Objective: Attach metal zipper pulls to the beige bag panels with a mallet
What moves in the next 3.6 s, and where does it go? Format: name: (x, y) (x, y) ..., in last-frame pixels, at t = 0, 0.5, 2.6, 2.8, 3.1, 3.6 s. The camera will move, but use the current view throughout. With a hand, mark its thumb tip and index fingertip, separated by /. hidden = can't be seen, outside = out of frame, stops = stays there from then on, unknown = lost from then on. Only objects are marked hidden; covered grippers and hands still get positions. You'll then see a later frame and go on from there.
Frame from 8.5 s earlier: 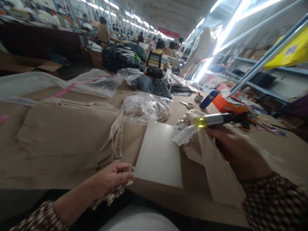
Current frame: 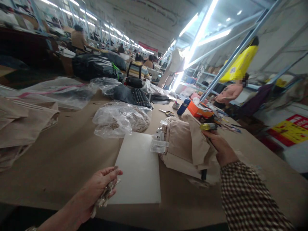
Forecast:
mallet with yellow tip and black handle: (208, 128) (199, 130) (173, 167) (179, 160) (145, 158) (143, 157)
bunch of metal zipper pulls: (106, 192) (105, 194) (67, 185) (95, 185) (118, 194) (115, 178)
beige zippered bag panel: (198, 141) (188, 142) (119, 201) (121, 207) stops
left hand: (124, 168)/(122, 173) (123, 170)/(121, 174) (89, 161)/(88, 164) (112, 166)/(113, 170) (139, 176)/(138, 179) (135, 164)/(132, 168)
right hand: (201, 131)/(199, 128) (192, 132)/(191, 129) (169, 171)/(171, 174) (172, 168)/(176, 173) (129, 172)/(137, 169) (131, 162)/(135, 162)

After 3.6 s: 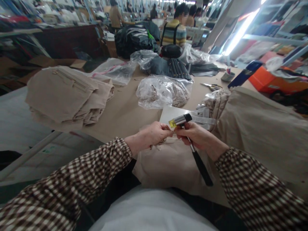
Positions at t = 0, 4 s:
mallet with yellow tip and black handle: (185, 128) (224, 144)
bunch of metal zipper pulls: (159, 141) (128, 132)
beige zippered bag panel: (265, 132) (173, 161)
left hand: (177, 134)/(173, 137) (144, 121)/(142, 124)
right hand: (173, 131)/(176, 132) (215, 143)/(216, 148)

